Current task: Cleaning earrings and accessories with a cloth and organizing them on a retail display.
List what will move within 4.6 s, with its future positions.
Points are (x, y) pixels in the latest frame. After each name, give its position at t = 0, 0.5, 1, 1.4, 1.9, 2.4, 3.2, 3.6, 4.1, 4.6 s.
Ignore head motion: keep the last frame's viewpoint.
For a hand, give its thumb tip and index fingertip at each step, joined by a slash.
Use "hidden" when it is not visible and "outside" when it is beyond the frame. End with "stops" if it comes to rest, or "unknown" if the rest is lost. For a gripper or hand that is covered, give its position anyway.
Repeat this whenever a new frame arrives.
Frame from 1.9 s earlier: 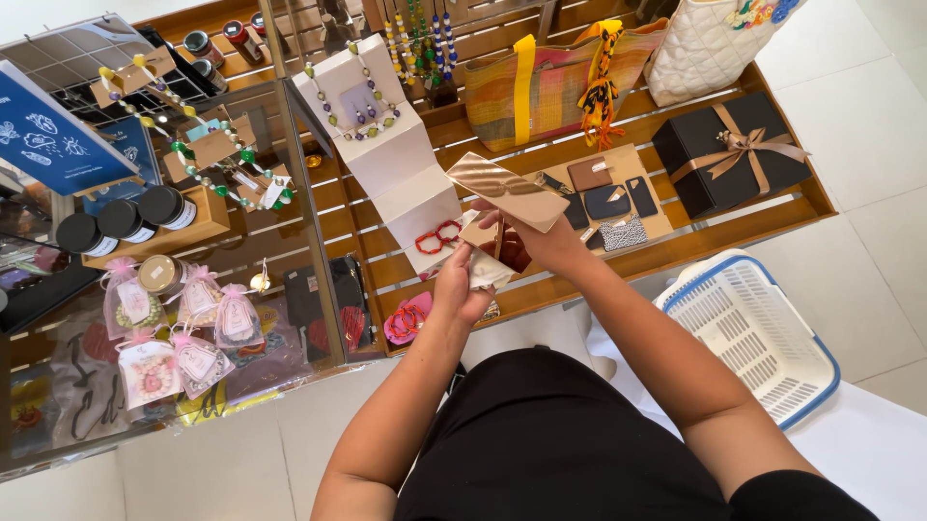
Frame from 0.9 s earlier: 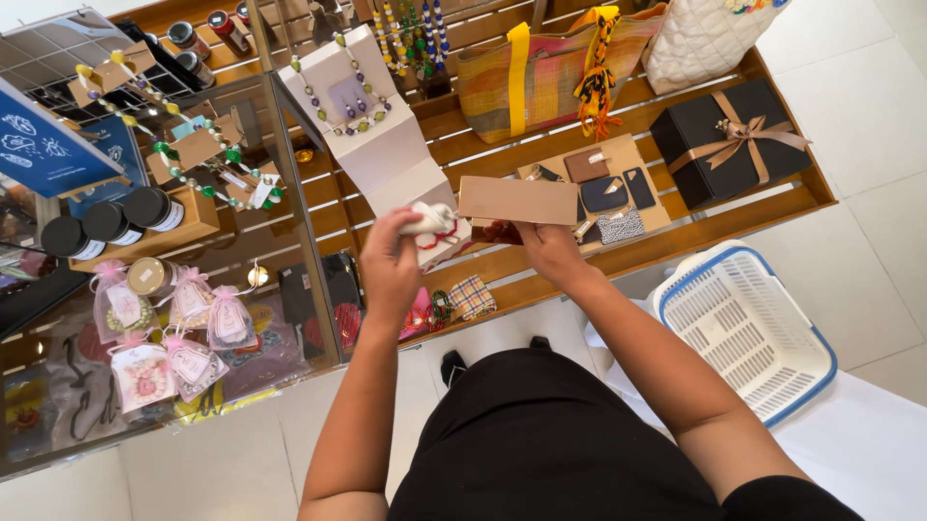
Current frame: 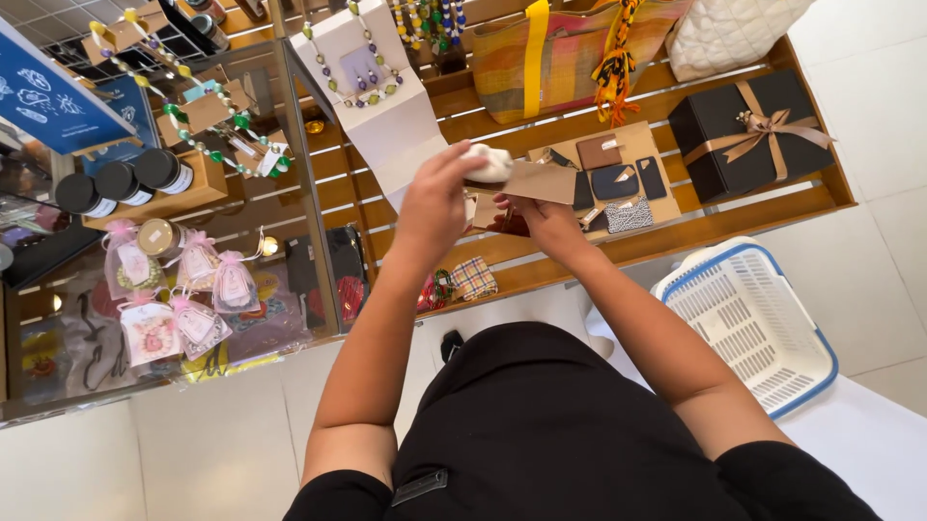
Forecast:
white cleaning cloth: (488, 164) (449, 209) (454, 219) (429, 225) (399, 233) hidden hidden (524, 174) (585, 199) (470, 210)
rose-gold T-bar jewelry stand: (527, 187) (505, 185) (485, 190) (444, 219) (439, 226) (452, 210) (530, 153) (528, 144) (540, 137) (536, 143)
left hand: (455, 177)/(486, 163) (419, 216)/(442, 203) (430, 236)/(455, 218) (409, 225)/(422, 210) (383, 243)/(403, 232) (422, 240)/(427, 213) (491, 196)/(507, 178) (534, 194)/(547, 180) (572, 202)/(588, 203) (461, 222)/(455, 201)
right hand: (500, 193)/(490, 202) (498, 194)/(483, 195) (474, 203)/(475, 197) (451, 237)/(449, 231) (440, 236)/(444, 218) (453, 220)/(451, 223) (512, 171)/(516, 162) (511, 163)/(521, 152) (530, 139)/(538, 141) (529, 139)/(536, 139)

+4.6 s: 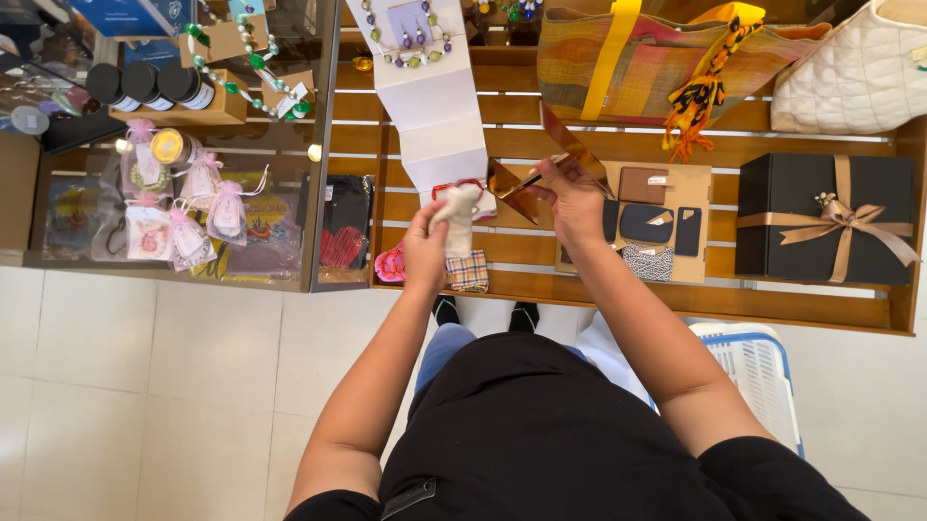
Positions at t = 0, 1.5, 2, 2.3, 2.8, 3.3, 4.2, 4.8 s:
white cleaning cloth: (458, 214) (388, 141) (462, 140) (442, 131) (453, 144) (398, 133) (407, 143) (413, 135)
rose-gold T-bar jewelry stand: (550, 166) (454, 175) (476, 133) (485, 119) (470, 114) (481, 115) (447, 117) (445, 115)
left hand: (445, 224)/(445, 199) (368, 155)/(385, 136) (440, 157)/(462, 145) (430, 148)/(445, 130) (462, 163)/(476, 152) (389, 154)/(404, 138) (394, 163)/(409, 144) (397, 145)/(403, 117)
right hand: (542, 160)/(554, 160) (437, 191)/(444, 181) (486, 147)/(486, 144) (472, 125)/(482, 125) (458, 124)/(473, 122) (473, 120)/(484, 122) (445, 130)/(460, 117) (451, 124)/(461, 116)

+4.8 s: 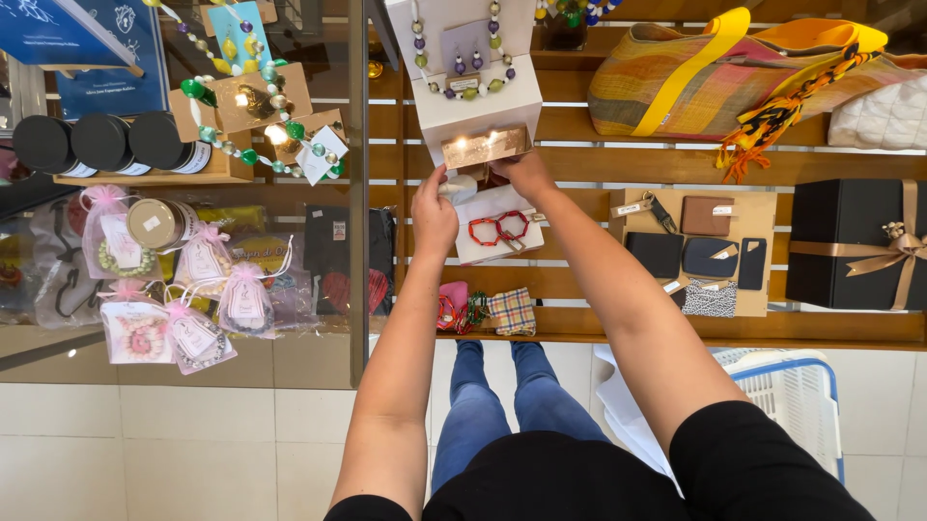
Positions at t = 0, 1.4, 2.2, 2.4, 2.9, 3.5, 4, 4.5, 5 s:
white cleaning cloth: (458, 188) (495, 301) (509, 390) (507, 401) (421, 367) (405, 377) (392, 385) (390, 386) (339, 364)
orange-red beaded bracelet: (446, 310) (446, 310) (446, 310) (446, 310) (446, 310) (446, 310) (446, 310) (412, 292) (402, 350)
left hand: (439, 199)/(446, 166) (479, 306)/(493, 279) (526, 418)/(510, 378) (520, 423)/(512, 386) (424, 375)/(419, 354) (405, 389)/(413, 366) (390, 396)/(400, 371) (388, 397)/(399, 372) (343, 383)/(344, 349)
right hand: (493, 164)/(501, 151) (504, 303)/(507, 290) (510, 397)/(515, 372) (512, 403)/(514, 378) (498, 374)/(502, 362) (428, 315)/(430, 310) (415, 314)/(415, 309) (416, 299)/(414, 291) (396, 356)/(412, 329)

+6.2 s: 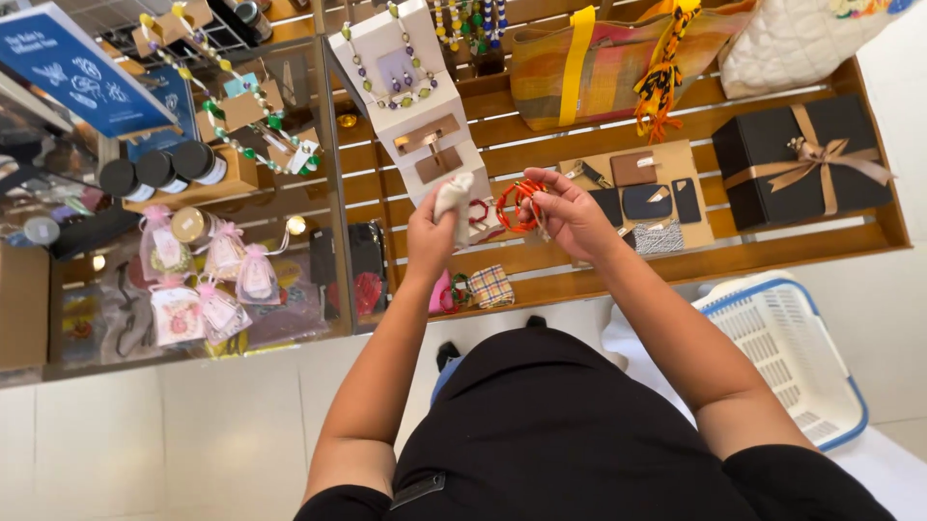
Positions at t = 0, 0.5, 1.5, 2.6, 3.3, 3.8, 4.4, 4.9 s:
white cleaning cloth: (453, 200) (499, 206) (473, 184) (425, 192) (455, 183) (480, 165) (420, 190) (407, 165)
orange-red beaded bracelet: (519, 205) (524, 213) (507, 196) (466, 200) (498, 176) (506, 170) (456, 168) (453, 167)
left hand: (455, 212)/(453, 183) (516, 208)/(501, 195) (468, 197)/(476, 162) (437, 199)/(430, 177) (467, 189)/(459, 172) (494, 170)/(482, 150) (414, 193)/(404, 158) (429, 172)/(423, 160)
right hand: (535, 196)/(529, 173) (543, 197)/(536, 184) (494, 188)/(497, 173) (462, 207)/(467, 191) (505, 168)/(497, 154) (507, 150)/(500, 142) (459, 157)/(460, 151) (446, 163)/(451, 155)

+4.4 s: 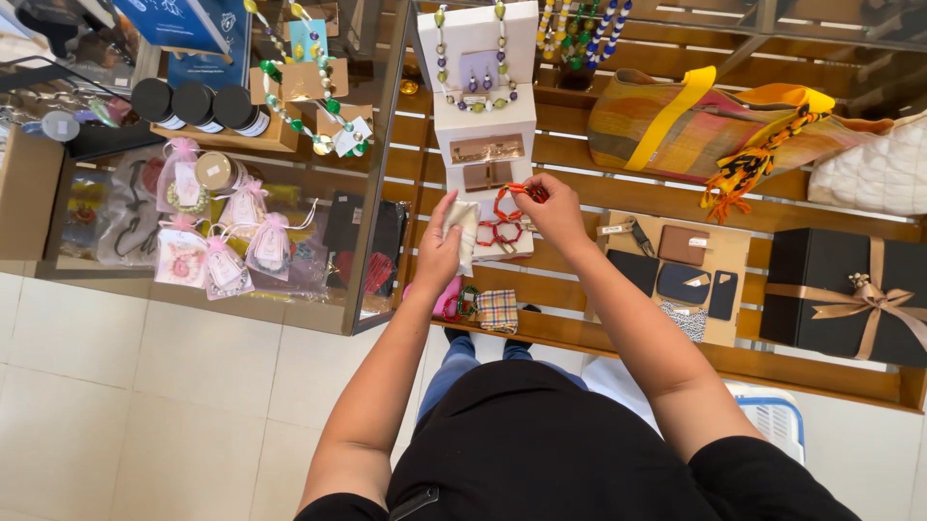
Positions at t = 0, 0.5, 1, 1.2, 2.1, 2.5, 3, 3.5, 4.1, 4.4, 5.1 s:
white cleaning cloth: (462, 229) (457, 182) (446, 160) (446, 155) (454, 155) (454, 155) (453, 151) (449, 149) (444, 147) stops
orange-red beaded bracelet: (508, 201) (502, 192) (468, 164) (470, 156) (471, 157) (472, 157) (472, 148) (474, 147) (466, 150) (461, 152) (468, 146)
orange-red beaded bracelet: (536, 192) (523, 186) (490, 161) (491, 152) hidden hidden hidden (486, 192) (481, 189) (485, 185) (481, 191)
left hand: (455, 229)/(457, 186) (478, 199)/(477, 183) (463, 166)/(463, 166) (465, 161)/(462, 161) (466, 156)/(473, 170) (466, 154)/(473, 169) (462, 153)/(472, 170) (465, 152)/(471, 164) (457, 153)/(466, 158) (452, 147)/(456, 145) (460, 138)/(454, 144)
right hand: (517, 200)/(521, 191) (500, 195)/(509, 186) (469, 166)/(479, 151) (472, 156)/(481, 141) (478, 158)/(484, 145) (475, 181)/(483, 178) (476, 164)/(486, 168) (479, 157)/(487, 166) (480, 154)/(485, 163) (488, 150)/(488, 158) (462, 162)/(472, 165)

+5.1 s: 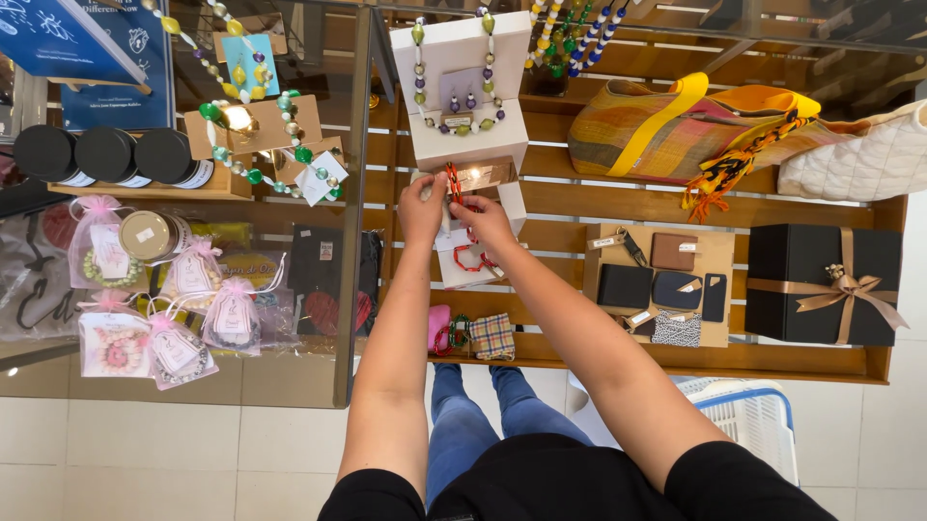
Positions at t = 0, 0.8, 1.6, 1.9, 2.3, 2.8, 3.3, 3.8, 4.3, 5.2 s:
white cleaning cloth: (424, 182) (425, 247) (431, 254) (406, 216) (416, 201) (422, 218) (457, 252) (548, 276) (498, 293) (496, 423)
orange-red beaded bracelet: (453, 184) (447, 180) (462, 176) (462, 185) (464, 181) (465, 181) (472, 183) stops
orange-red beaded bracelet: (472, 232) (467, 204) hidden hidden hidden (495, 198) (517, 250) (558, 251) (571, 310) (514, 437)
left hand: (445, 177)/(436, 181) (435, 246)/(438, 238) (440, 254)/(445, 244) (427, 222)/(426, 213) (440, 204)/(435, 200) (440, 220)/(438, 214) (458, 253)/(445, 223) (543, 293)/(562, 281) (494, 289)/(487, 266) (494, 430)/(506, 413)
right hand: (449, 203)/(458, 201) (446, 207)/(457, 195) (470, 189)/(469, 196) (471, 195)/(474, 197) (476, 190)/(479, 193) (477, 201)/(481, 200) (520, 233)/(522, 211) (570, 240)/(560, 218) (581, 296)/(576, 259) (538, 408)/(539, 415)

